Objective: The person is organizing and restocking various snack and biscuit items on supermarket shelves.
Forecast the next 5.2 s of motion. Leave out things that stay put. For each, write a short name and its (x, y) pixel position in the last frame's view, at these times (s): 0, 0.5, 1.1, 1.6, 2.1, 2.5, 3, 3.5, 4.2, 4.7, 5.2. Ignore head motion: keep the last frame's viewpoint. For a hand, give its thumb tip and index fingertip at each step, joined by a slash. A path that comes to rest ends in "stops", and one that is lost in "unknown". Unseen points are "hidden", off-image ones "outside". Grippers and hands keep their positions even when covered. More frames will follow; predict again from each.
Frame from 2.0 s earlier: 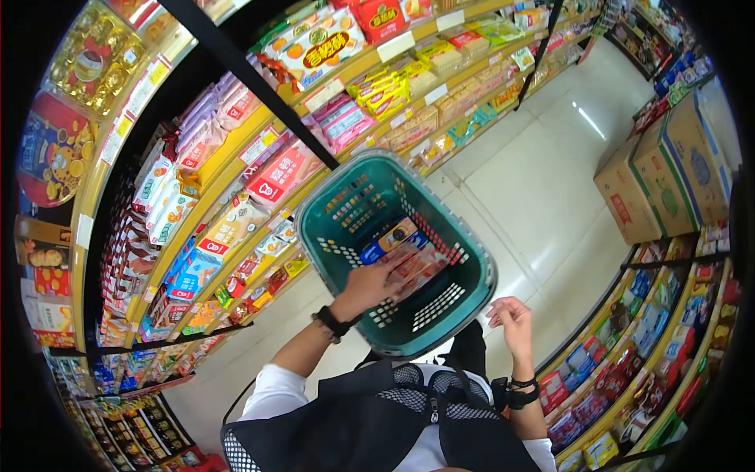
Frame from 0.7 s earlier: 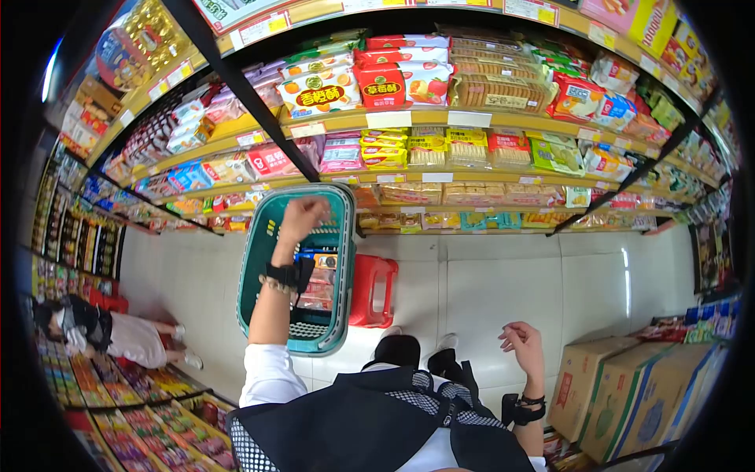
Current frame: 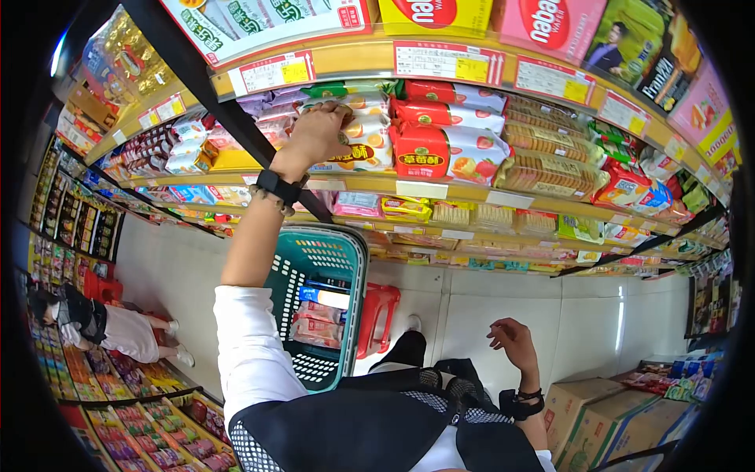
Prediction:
red and white strawberry pastry pack: (448, 155) (448, 155) (448, 155) (448, 155) (448, 155) (448, 155) (448, 155) (448, 155) (445, 147) (514, 243) (545, 273)
left hand: (346, 150)/(346, 115) (347, 152)/(343, 121) (436, 151)/(439, 117) (449, 159)/(451, 125) (449, 157)/(451, 125) (449, 149)/(458, 110) (350, 147)/(350, 111) (362, 136)/(366, 99) (447, 157)/(455, 120) (533, 255)/(521, 219) (570, 176)/(571, 147)
right hand: (496, 330)/(494, 328) (482, 298)/(480, 295) (494, 290)/(493, 289) (499, 295)/(498, 294) (499, 297)/(497, 297) (495, 298)/(494, 297) (486, 299)/(484, 299) (486, 299)/(485, 300) (506, 301)/(504, 298) (539, 287)/(538, 250) (562, 281)/(556, 264)

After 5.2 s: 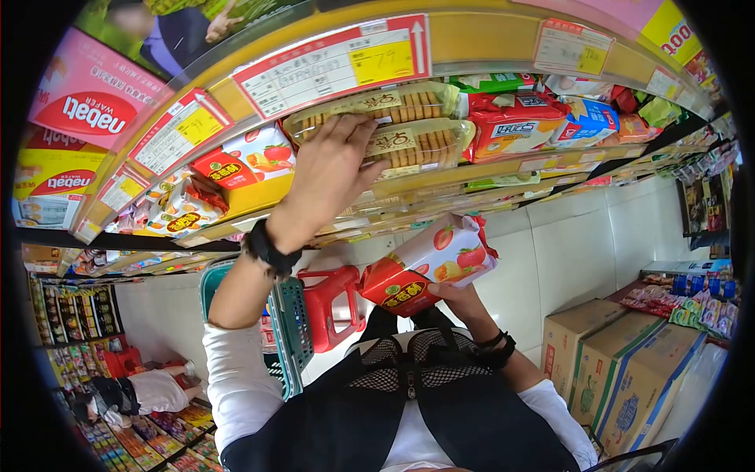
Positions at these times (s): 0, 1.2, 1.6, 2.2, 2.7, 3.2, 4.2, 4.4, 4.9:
red and white strawberry pastry pack: (427, 265) (452, 260) (465, 259) (478, 257) (476, 258) (468, 259) (459, 265) (460, 265) (478, 262)
red and orange cracker pack: (514, 127) (514, 127) (514, 127) (514, 127) (514, 127) (514, 127) (514, 127) (514, 127) (537, 122)
left hand: (381, 166)/(370, 124) (387, 166)/(379, 115) (535, 130)/(524, 87) (526, 139)/(511, 104) (533, 135)/(532, 90) (384, 175)/(373, 123) (431, 159)/(422, 108) (535, 139)/(529, 102) (525, 149)/(520, 105)
right hand: (430, 287)/(428, 260) (460, 275)/(457, 250) (475, 277)/(471, 251) (490, 272)/(486, 249) (484, 274)/(479, 251) (478, 273)/(473, 251) (470, 280)/(466, 257) (470, 280)/(467, 256) (487, 280)/(482, 260)

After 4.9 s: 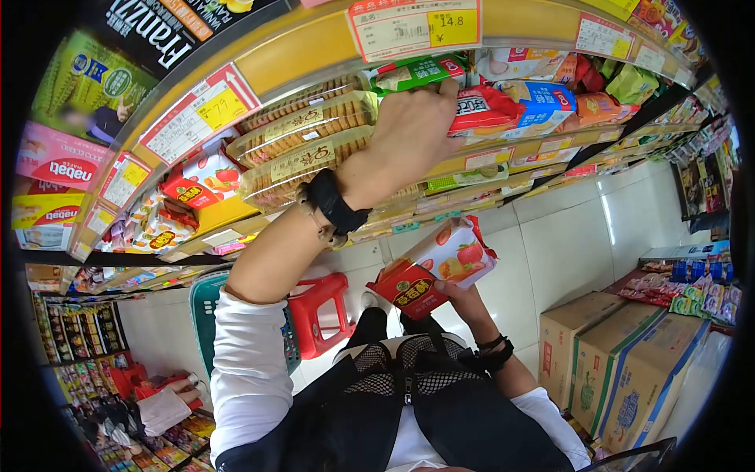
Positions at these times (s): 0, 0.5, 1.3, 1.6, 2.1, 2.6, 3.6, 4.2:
red and white strawberry pastry pack: (433, 267) (427, 283) (268, 326) (254, 333) (240, 335) (226, 343) (259, 323) (261, 325)
red and orange cracker pack: (470, 116) (319, 245) (224, 353) (241, 342) (251, 340) (230, 343) stops
left hand: (451, 146)/(440, 101) (313, 266)/(291, 221) (219, 354)/(225, 353) (236, 344)/(242, 343) (247, 339)/(250, 343) (213, 357)/(225, 343) (258, 331)/(261, 327) (261, 335)/(259, 336)
right hand: (436, 286)/(434, 265) (422, 292)/(417, 270) (271, 333)/(271, 316) (254, 341)/(256, 323) (240, 343)/(243, 330) (229, 349)/(234, 336) (243, 351)/(247, 348) (245, 353)/(249, 350)

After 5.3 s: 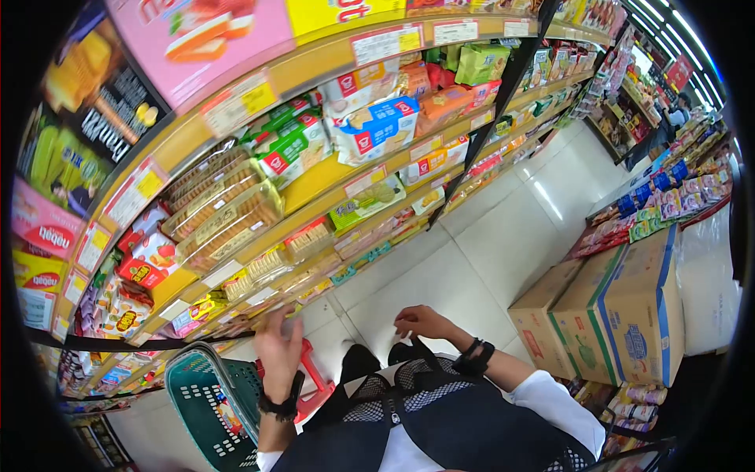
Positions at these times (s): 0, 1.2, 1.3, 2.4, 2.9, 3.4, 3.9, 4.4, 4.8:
orange cracker pack: (445, 107) (445, 107) (445, 107) (449, 99) (504, 111) (513, 158) (504, 169) (528, 154) (540, 144)
light green cracker pack: (483, 64) (483, 64) (483, 64) (483, 64) (483, 64) (483, 64) (498, 60) (489, 64) (488, 61)
left hand: (292, 324)/(284, 314) (394, 125)/(386, 98) (395, 126)/(386, 99) (449, 113)/(438, 89) (496, 122)/(489, 90) (537, 111)/(523, 84) (501, 63)/(489, 44) (496, 63)/(483, 48) (497, 59)/(485, 40)
right hand: (393, 325)/(392, 326) (482, 208)/(478, 212) (483, 204)/(479, 209) (480, 202)/(477, 208) (495, 186)/(481, 178) (528, 155)/(506, 145) (514, 162)/(499, 156) (537, 147)/(519, 144) (550, 139)/(527, 132)

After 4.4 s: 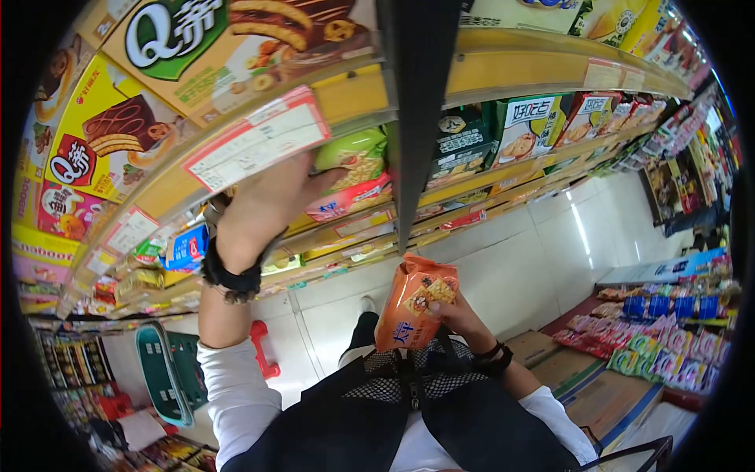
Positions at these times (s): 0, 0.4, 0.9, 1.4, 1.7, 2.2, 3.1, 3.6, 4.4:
orange cracker pack: (416, 303) (450, 293) (447, 300) (480, 286) (492, 283) (492, 284) (493, 284) (475, 304) (257, 383)
light green cracker pack: (346, 159) (315, 170) (352, 288) (448, 248) (457, 257) (456, 259) (456, 260) (363, 316) (250, 369)
dark green biscuit box: (458, 147) (458, 147) (458, 147) (458, 147) (458, 147) (471, 132) (487, 144) (456, 250) (193, 422)
left hand: (337, 171)/(319, 135) (319, 176)/(282, 139) (366, 295)/(339, 272) (446, 261)/(429, 234) (505, 167)/(499, 131) (468, 151)/(455, 106) (484, 170)/(480, 118) (462, 291)/(402, 231) (186, 428)/(188, 423)
right hand: (427, 304)/(419, 276) (462, 299)/(443, 262) (461, 305)/(432, 266) (492, 295)/(470, 248) (503, 291)/(483, 250) (502, 290)/(485, 249) (502, 289)/(483, 254) (483, 309)/(461, 280) (260, 383)/(253, 355)

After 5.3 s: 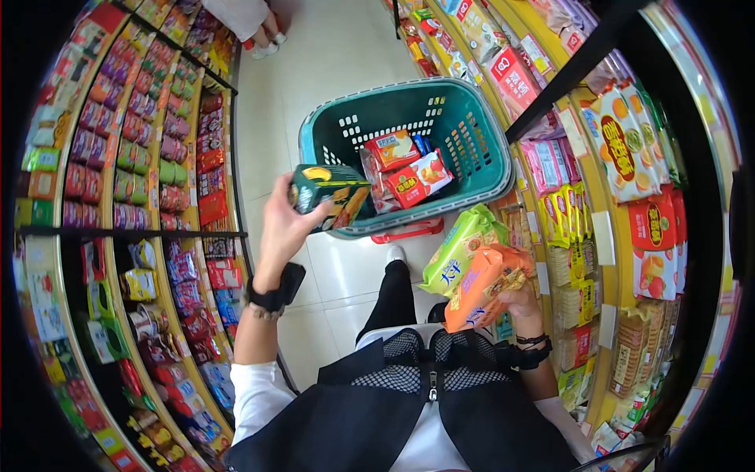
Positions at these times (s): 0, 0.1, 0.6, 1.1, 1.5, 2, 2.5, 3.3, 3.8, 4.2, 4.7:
orange cracker pack: (487, 287) (480, 266) (461, 205) (460, 176) (458, 171) (452, 176) (447, 169) (450, 162) (429, 155) (420, 173) (420, 177)
light green cracker pack: (464, 249) (457, 228) (437, 177) (434, 156) (435, 152) (430, 157) (419, 140) (390, 147) stops
dark green biscuit box: (329, 196) (338, 166) (356, 156) (360, 167) stops
left hand: (328, 201)/(302, 177) (340, 170)/(311, 141) (366, 148)/(344, 138) (367, 155)/(345, 155) (367, 153)/(351, 157) (374, 155)/(359, 161) (418, 140)/(415, 138) (386, 148)/(376, 142) (428, 163)/(425, 157) (416, 178)/(413, 169) (410, 183)/(402, 166)
right hand: (498, 296)/(495, 249) (491, 277)/(488, 232) (470, 210)/(467, 179) (468, 175)/(463, 154) (467, 170)/(462, 149) (461, 175)/(458, 156) (455, 168)/(450, 154) (458, 160)/(457, 154) (443, 155)/(443, 156) (456, 176)/(452, 179) (461, 182)/(457, 186)

